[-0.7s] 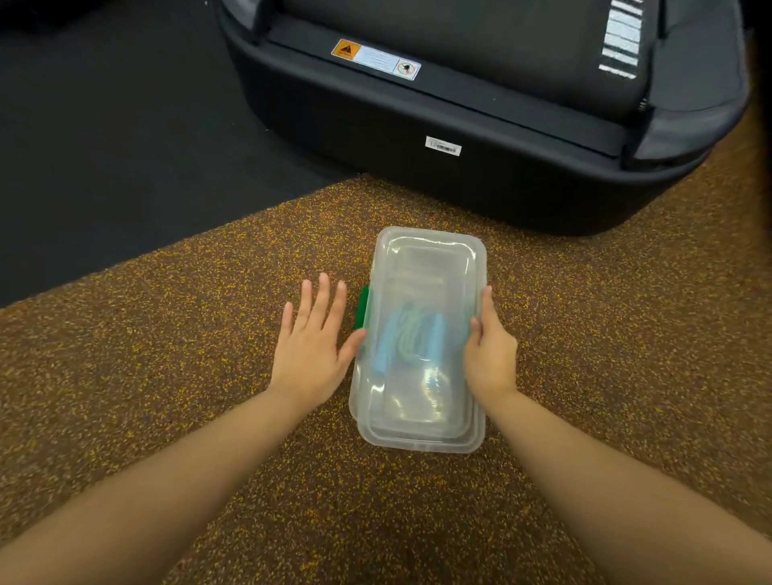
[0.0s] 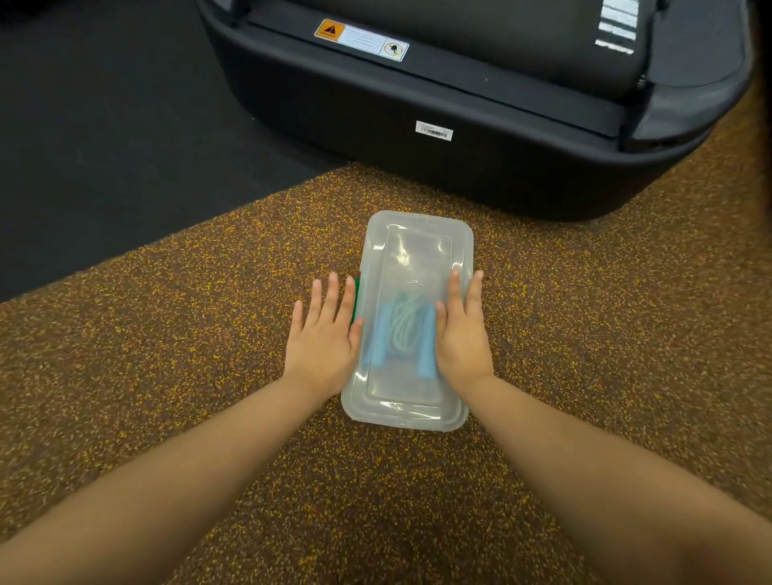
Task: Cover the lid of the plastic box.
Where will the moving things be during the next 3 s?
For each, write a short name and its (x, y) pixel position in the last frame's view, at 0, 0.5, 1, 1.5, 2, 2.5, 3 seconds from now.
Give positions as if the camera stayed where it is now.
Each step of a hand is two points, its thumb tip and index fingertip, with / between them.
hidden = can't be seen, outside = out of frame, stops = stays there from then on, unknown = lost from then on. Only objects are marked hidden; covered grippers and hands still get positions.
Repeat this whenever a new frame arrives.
clear plastic lid: (409, 320) (409, 319) (411, 321) (465, 323) (519, 321) stops
clear plastic box with green latches: (408, 326) (410, 325) (417, 327) (482, 332) (544, 328) (538, 324) (540, 317)
left hand: (358, 313)/(346, 274) (362, 316)/(324, 295) (367, 324)/(377, 320) (414, 332)/(412, 316) (475, 306)/(453, 304) (469, 315)/(449, 296) (468, 319)/(447, 291)
right hand: (440, 300)/(457, 266) (440, 297)/(493, 281) (441, 312)/(444, 315) (499, 306)/(505, 322) (571, 307)/(568, 322) (564, 312)/(568, 311) (563, 313)/(569, 311)

